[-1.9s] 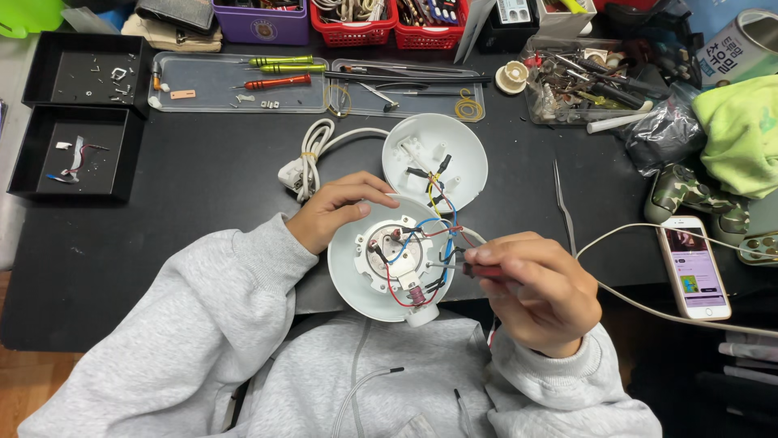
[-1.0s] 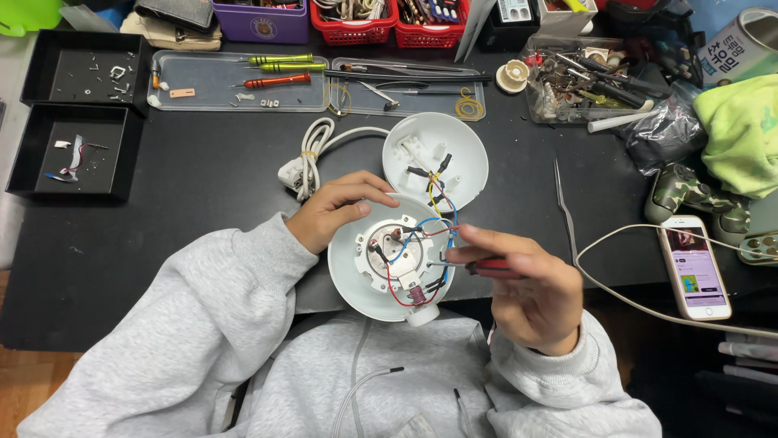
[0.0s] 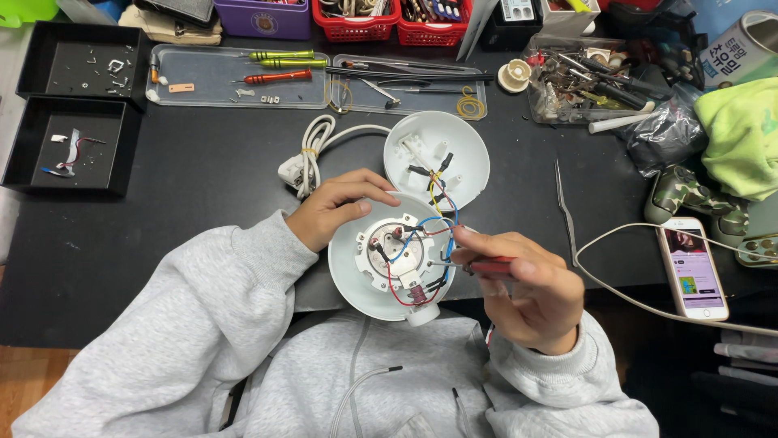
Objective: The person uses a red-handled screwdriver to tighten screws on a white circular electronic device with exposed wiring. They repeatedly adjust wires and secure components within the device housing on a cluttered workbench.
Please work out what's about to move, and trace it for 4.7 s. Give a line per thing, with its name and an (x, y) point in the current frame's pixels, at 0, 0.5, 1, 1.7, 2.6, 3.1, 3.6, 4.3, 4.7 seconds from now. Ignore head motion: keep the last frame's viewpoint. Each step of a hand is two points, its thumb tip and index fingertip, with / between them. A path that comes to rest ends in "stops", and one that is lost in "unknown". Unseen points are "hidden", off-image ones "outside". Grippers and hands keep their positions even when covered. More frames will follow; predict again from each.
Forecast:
right hand: (483, 275)/(511, 261) (468, 294)/(493, 281) (487, 271)/(515, 243) (491, 289)/(492, 273) (464, 313)/(495, 295) (483, 285)/(504, 275) (472, 295)/(499, 293) (494, 281)/(503, 271) (478, 278)/(516, 264)

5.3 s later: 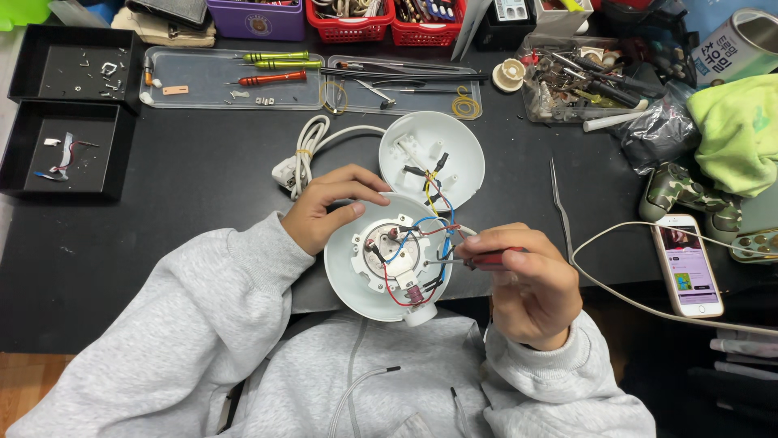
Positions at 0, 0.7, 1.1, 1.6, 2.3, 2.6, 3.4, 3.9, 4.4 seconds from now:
red-handled screwdriver: (479, 259) (480, 253) (485, 255) (484, 254) (484, 256) (486, 255) (490, 259) (525, 262) (521, 260)
left hand: (364, 203)/(386, 203) (348, 172)/(375, 180) (415, 250)/(422, 244) (418, 264)/(423, 259) (424, 265)/(424, 258) (424, 266)/(423, 259) (428, 263)/(418, 255) (412, 200)/(400, 198) (356, 127)/(351, 133)
right hand: (501, 273)/(506, 259) (474, 266)/(508, 232) (483, 282)/(501, 248) (497, 266)/(519, 241) (480, 272)/(584, 243) (496, 265)/(569, 241) (493, 272)/(550, 244) (529, 279)/(608, 274) (522, 272)/(588, 266)

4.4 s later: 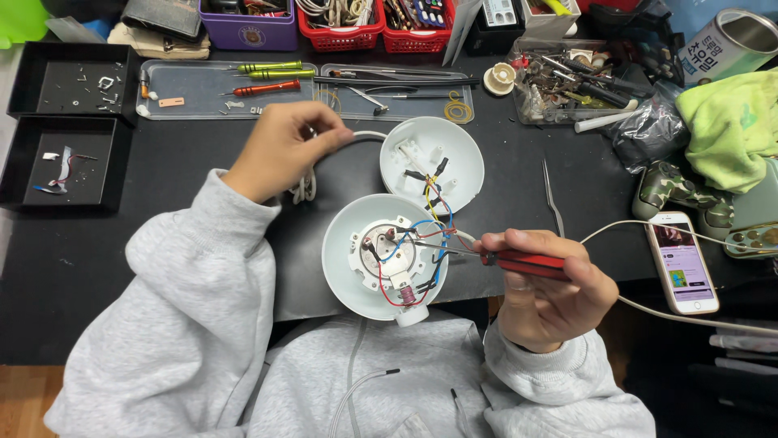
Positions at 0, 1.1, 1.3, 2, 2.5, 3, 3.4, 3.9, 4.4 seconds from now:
red-handled screwdriver: (511, 260) (508, 260) (510, 260) (509, 259) (524, 256) (547, 208) (535, 199) (488, 181) (501, 183)
white round device cover: (432, 163) (432, 163) (432, 163) (432, 163) (432, 163) (432, 163) (432, 163) (429, 168) (448, 181)
left hand: (349, 134)/(344, 140) (273, 115)/(286, 103) (280, 121)/(285, 105) (225, 81)/(243, 106) (246, 90)/(248, 118) (170, 69)/(187, 67) (104, 58)/(111, 54) (274, 126)/(279, 122) (307, 153)/(314, 152)
right hand: (513, 273)/(575, 265) (516, 270)/(573, 264) (516, 272)/(573, 267) (513, 271)/(563, 263) (530, 264)/(590, 265) (553, 204)/(558, 182) (537, 198)/(535, 173) (470, 175)/(467, 158) (502, 187)/(490, 168)

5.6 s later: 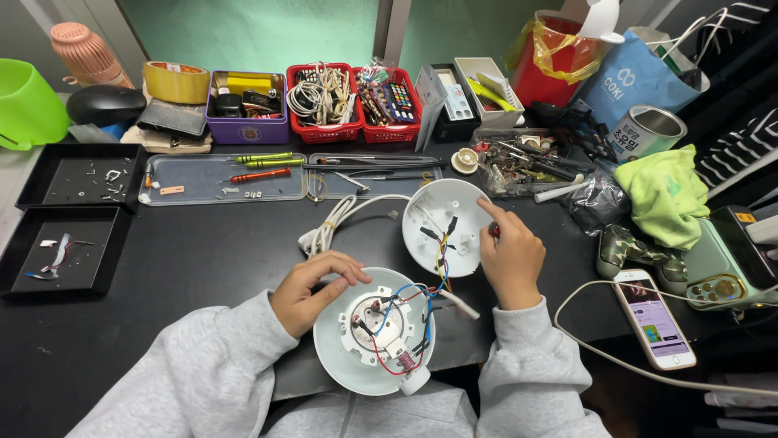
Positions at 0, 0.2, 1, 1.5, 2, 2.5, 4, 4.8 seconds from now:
red-handled screwdriver: (494, 230) (496, 231) (501, 233) (500, 232) (501, 230) (514, 236) (506, 246) (527, 251)
white round device housing with wiring: (374, 331) (374, 331) (381, 324) (385, 304) (386, 299) (385, 303) (392, 311) (394, 312)
white round device cover: (449, 227) (452, 234) (461, 237) (454, 233) (452, 232) (461, 237) (456, 246) (455, 236)
left hand: (348, 278)/(354, 286) (346, 277)/(352, 286) (341, 273)/(349, 287) (338, 267)/(351, 276) (338, 268)/(350, 274) (340, 277)/(350, 281) (347, 272)/(356, 280) (351, 269)/(360, 271)
right hand: (495, 229)/(481, 203) (496, 233)/(482, 212) (501, 235)/(488, 223) (498, 237)/(479, 223) (497, 235)/(477, 223) (508, 240)/(495, 240) (495, 240)/(486, 238) (513, 243)/(512, 210)

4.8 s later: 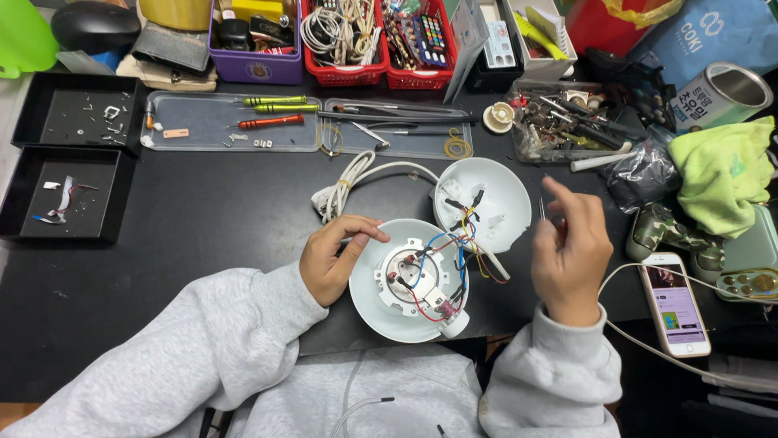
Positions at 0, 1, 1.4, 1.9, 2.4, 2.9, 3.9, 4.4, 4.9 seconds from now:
red-handled screwdriver: (559, 227) (502, 332) (493, 326) (486, 331) (487, 333) (485, 335) (475, 335) (481, 344) (483, 352)
right hand: (545, 217)/(549, 180) (501, 361)/(538, 324) (484, 359)/(523, 318) (481, 369)/(518, 325) (481, 373)/(517, 326) (474, 377)/(516, 333) (481, 340)/(500, 341) (468, 353)/(494, 358) (478, 402)/(488, 371)

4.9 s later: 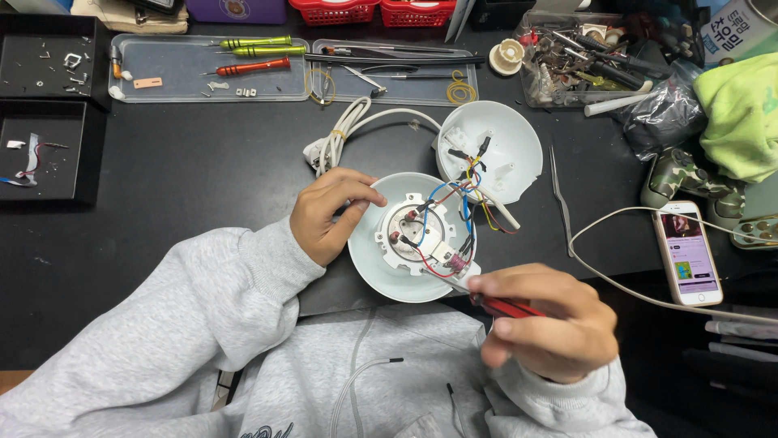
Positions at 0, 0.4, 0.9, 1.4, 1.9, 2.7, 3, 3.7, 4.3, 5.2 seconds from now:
right hand: (487, 355)/(497, 324) (484, 327)/(500, 332) (477, 327)/(501, 320) (494, 313)/(492, 322) (481, 346)/(493, 310) (476, 330)/(508, 322) (477, 309)/(507, 313) (476, 348)/(487, 325) (493, 306)/(510, 308) (478, 308)/(487, 316)

